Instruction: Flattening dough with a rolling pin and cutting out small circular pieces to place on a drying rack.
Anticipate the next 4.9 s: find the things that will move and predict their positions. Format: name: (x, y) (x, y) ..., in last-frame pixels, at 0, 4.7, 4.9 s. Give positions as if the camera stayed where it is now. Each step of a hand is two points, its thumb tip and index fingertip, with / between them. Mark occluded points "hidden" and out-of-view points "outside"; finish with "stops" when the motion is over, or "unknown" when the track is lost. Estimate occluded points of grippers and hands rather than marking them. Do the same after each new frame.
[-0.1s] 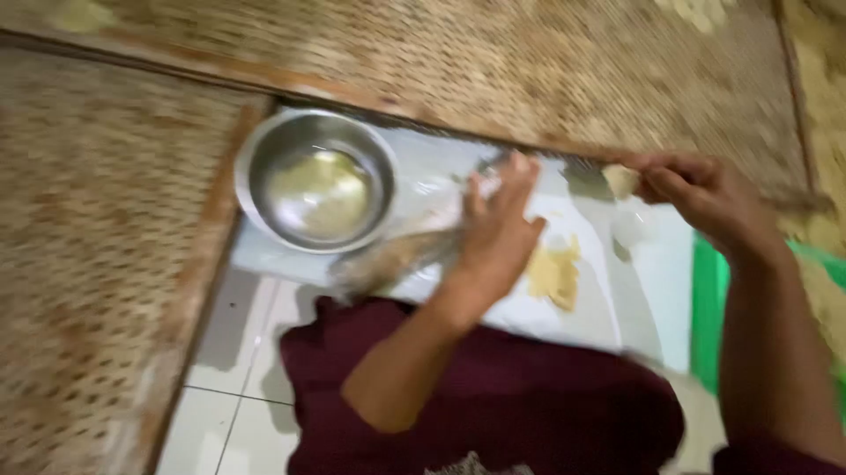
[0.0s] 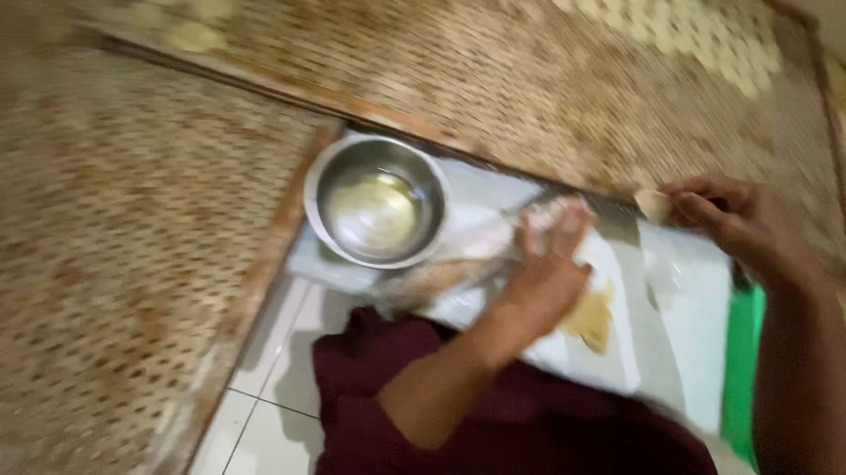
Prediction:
thin round dough disc: (652, 205) outside outside
left hand: (586, 273)/(582, 246) (597, 281)/(596, 265) (587, 276)/(593, 259)
right hand: (682, 200)/(669, 194) outside (559, 55)/(544, 22)

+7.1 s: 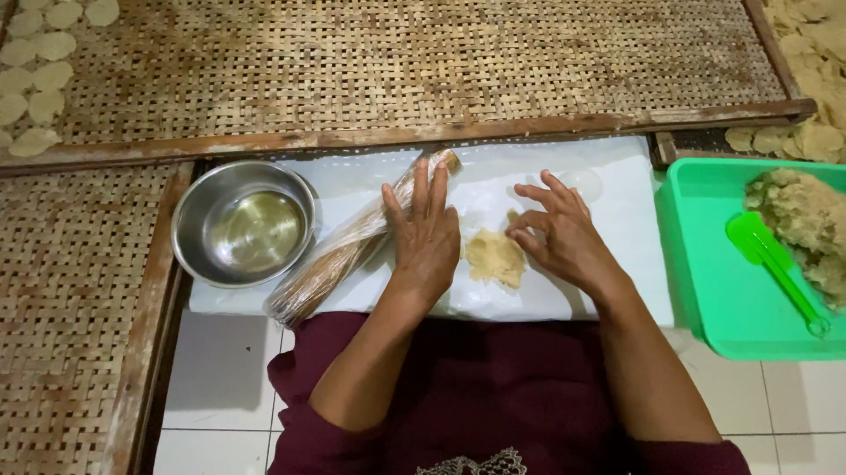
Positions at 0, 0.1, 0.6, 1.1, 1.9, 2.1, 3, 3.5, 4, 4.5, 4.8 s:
small translucent plastic cutter cup: (584, 186) (584, 186) (584, 186) (584, 186) (584, 186) (584, 186) (584, 186) (607, 179) (612, 174) stops
left hand: (447, 227)/(443, 229) (447, 233)/(445, 232) (451, 236)/(448, 250) (452, 239)/(452, 241) (481, 240)/(480, 249) (481, 231)/(481, 239) (478, 214)/(478, 225) (394, 200)/(407, 162) (386, 217)/(394, 166) stops
right hand: (514, 239)/(513, 233) (504, 234)/(499, 226) (506, 238)/(481, 230) (555, 233)/(521, 215) (504, 249)/(501, 242) (505, 245)/(505, 239) (520, 223)/(513, 207) (610, 192)/(595, 181) (488, 237)/(453, 230) (521, 236)/(500, 229) (510, 236)/(513, 227)

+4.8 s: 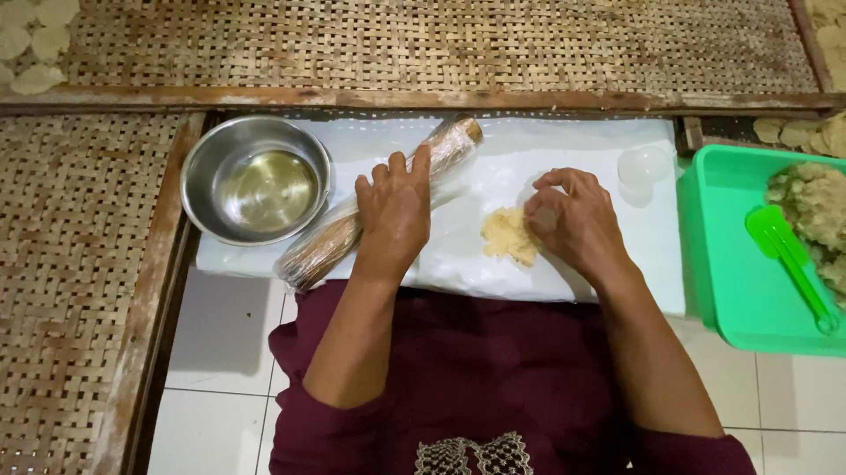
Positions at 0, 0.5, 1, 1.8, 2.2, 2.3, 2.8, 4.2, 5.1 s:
plastic-wrapped wooden rolling pin: (379, 203) (381, 202) (381, 204) (481, 239) (474, 240) (474, 233) (478, 185) (471, 213) (468, 226)
left hand: (407, 195)/(420, 145) (406, 194)/(419, 144) (409, 184)/(406, 136) (499, 252)/(496, 209) (493, 222)/(509, 170) (492, 212)/(508, 157) (456, 127)/(495, 75) (477, 225)/(487, 200) (498, 231)/(507, 183)
right hand: (531, 224)/(535, 214) (541, 219)/(536, 212) (539, 220)/(547, 206) (551, 269)/(552, 222) (555, 208)/(543, 176) (556, 200)/(546, 164) (539, 131)/(545, 91) (539, 242)/(527, 202) (533, 219)/(534, 180)

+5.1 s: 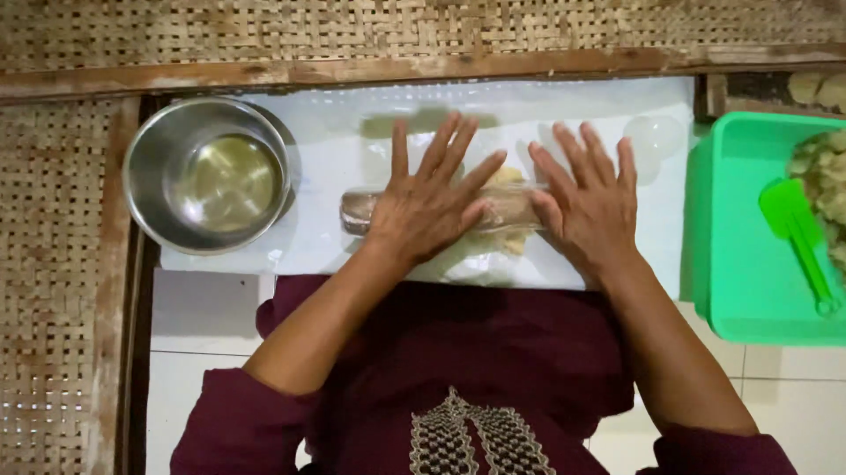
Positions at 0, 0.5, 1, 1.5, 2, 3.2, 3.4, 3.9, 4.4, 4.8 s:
plastic-wrapped wooden rolling pin: (457, 210) (459, 173) (448, 196) (448, 204) (459, 158) (367, 127) (378, 136) (367, 170) (374, 165) (374, 165)
small translucent plastic cutter cup: (652, 140) (652, 140) (652, 140) (652, 140) (652, 140) (631, 130) (580, 144) (497, 161) (490, 159) (497, 157)
left hand: (491, 216)/(502, 162) (418, 105)/(479, 61) (472, 173)/(467, 114) (473, 199)/(454, 145) (475, 94)/(472, 44) (386, 158)/(345, 99) (375, 162)/(361, 101) (365, 175)/(393, 128) (417, 166)/(406, 106) (423, 163)/(456, 143)
right hand: (531, 202)/(535, 156) (525, 117)/(535, 61) (545, 164)/(543, 119) (545, 192)/(555, 145) (533, 98)/(548, 47) (630, 147)/(638, 99) (582, 164)/(583, 114) (513, 188)/(486, 139) (499, 182)/(488, 130) (496, 179)/(498, 124)

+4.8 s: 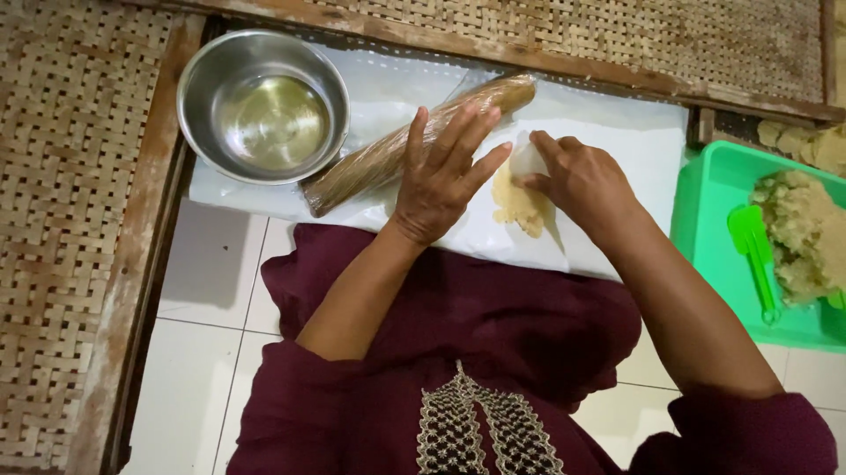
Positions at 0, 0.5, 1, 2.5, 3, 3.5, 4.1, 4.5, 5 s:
small translucent plastic cutter cup: (529, 162) (528, 162) (529, 162) (544, 159) (545, 163) (573, 157) (638, 162) (652, 165) (652, 165)
thin round dough disc: hidden hidden hidden hidden hidden (555, 161) (561, 161) (558, 155) (533, 159)
left hand: (465, 152)/(507, 138) (468, 151)/(499, 141) (458, 145)/(494, 135) (466, 155)/(503, 151) (465, 157)/(501, 154) (466, 159)/(503, 158) (463, 159)/(505, 158) (473, 162)/(512, 153) (514, 167)/(512, 125)
right hand: (523, 183)/(534, 133) (541, 186)/(517, 148) (539, 183)/(519, 142) (555, 186)/(527, 139) (571, 185)/(531, 156) (585, 184)/(565, 159) (615, 176)/(616, 153) (572, 168)/(579, 156) (554, 164)/(553, 151)

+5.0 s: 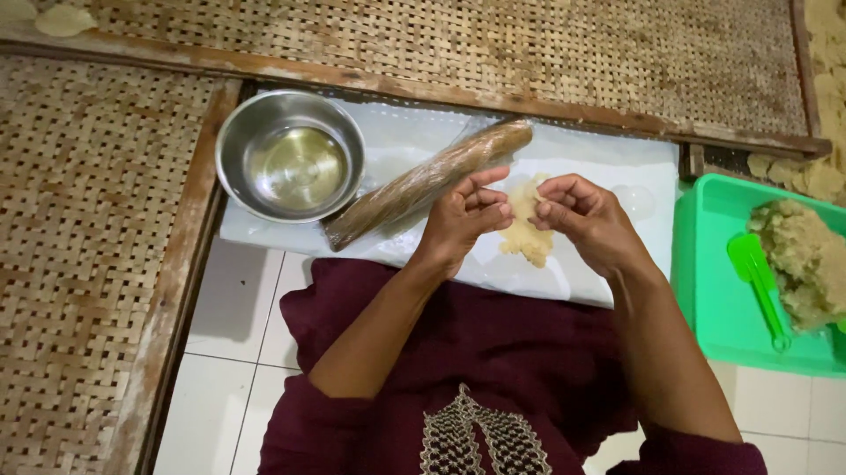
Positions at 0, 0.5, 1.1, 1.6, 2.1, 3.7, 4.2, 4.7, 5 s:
thin round dough disc: (525, 201) (512, 224) (495, 199) (490, 203) (491, 135) outside outside outside hidden
left hand: (506, 209)/(503, 171) (501, 216)/(506, 174) (471, 202)/(471, 172) (472, 208)/(475, 168) (482, 187)/(466, 140) unknown
right hand: (543, 206)/(542, 193) (532, 202)/(513, 183) (520, 200)/(513, 177) (518, 184)/(504, 166) (508, 126)/(499, 97) outside outside outside (548, 18)/(530, 7)

